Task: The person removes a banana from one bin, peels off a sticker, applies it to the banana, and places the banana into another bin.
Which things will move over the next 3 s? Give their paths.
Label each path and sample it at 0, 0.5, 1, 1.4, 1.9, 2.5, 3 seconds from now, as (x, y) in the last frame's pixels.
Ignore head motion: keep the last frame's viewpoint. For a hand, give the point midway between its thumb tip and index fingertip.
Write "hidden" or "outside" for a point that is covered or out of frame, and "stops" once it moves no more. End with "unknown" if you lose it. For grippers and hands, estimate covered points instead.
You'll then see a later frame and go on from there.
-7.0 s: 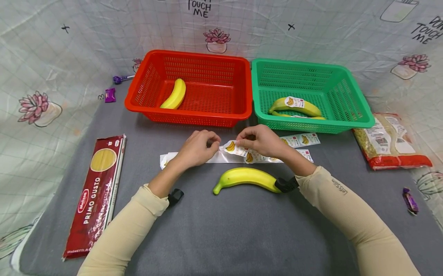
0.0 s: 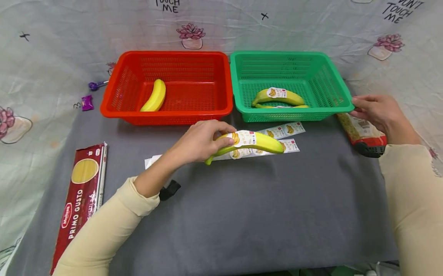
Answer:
yellow banana: (246, 140) (280, 73) (297, 63) (291, 75) (283, 82) (282, 86) (281, 87)
white banana sticker: (244, 138) (278, 71) (296, 60) (289, 71) (281, 81) (279, 85) (279, 85)
left hand: (234, 138) (268, 68) (287, 56) (280, 68) (272, 77) (270, 82) (273, 69)

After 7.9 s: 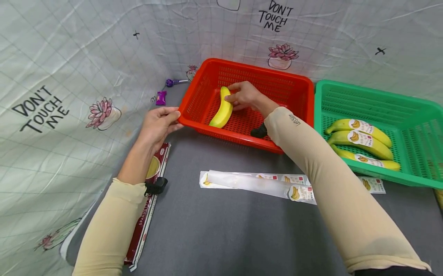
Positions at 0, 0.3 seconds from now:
yellow banana: (224, 110) (226, 101)
right hand: (224, 92) (228, 83)

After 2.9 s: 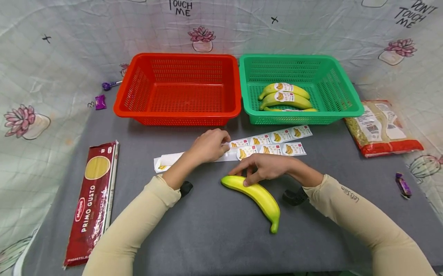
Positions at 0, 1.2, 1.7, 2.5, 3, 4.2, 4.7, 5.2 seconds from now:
left hand: (227, 145) (232, 149) (232, 146) (233, 144) (234, 145) (237, 139) (241, 145) (242, 146)
right hand: (235, 181) (235, 180) (240, 168) (255, 142) (256, 141) (258, 141) (256, 143) (257, 152)

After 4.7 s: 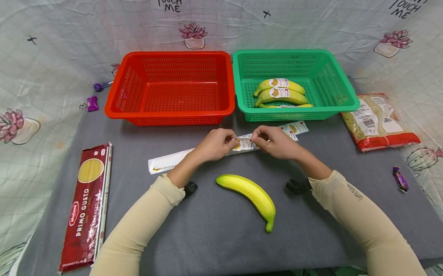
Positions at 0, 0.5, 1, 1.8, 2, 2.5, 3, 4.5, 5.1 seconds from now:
white banana sticker: (244, 144) (243, 146) (247, 156) (253, 188) stops
left hand: (236, 144) (237, 145) (239, 155) (244, 185) (244, 182) (246, 178) (244, 183) stops
right hand: (251, 141) (252, 150) (257, 163) (260, 200) (259, 198) (259, 197) (260, 196) (257, 193) unknown

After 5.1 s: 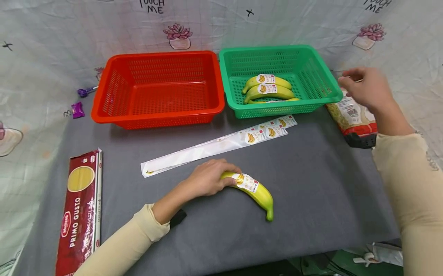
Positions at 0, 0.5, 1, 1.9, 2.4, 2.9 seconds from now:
yellow banana: (253, 188) (254, 188) (254, 179) (283, 80) (274, 90) (274, 89)
white banana sticker: (247, 182) (247, 183) (247, 174) (279, 78) (271, 87) (271, 86)
left hand: (237, 179) (238, 180) (237, 169) (268, 78) (263, 90) (262, 89)

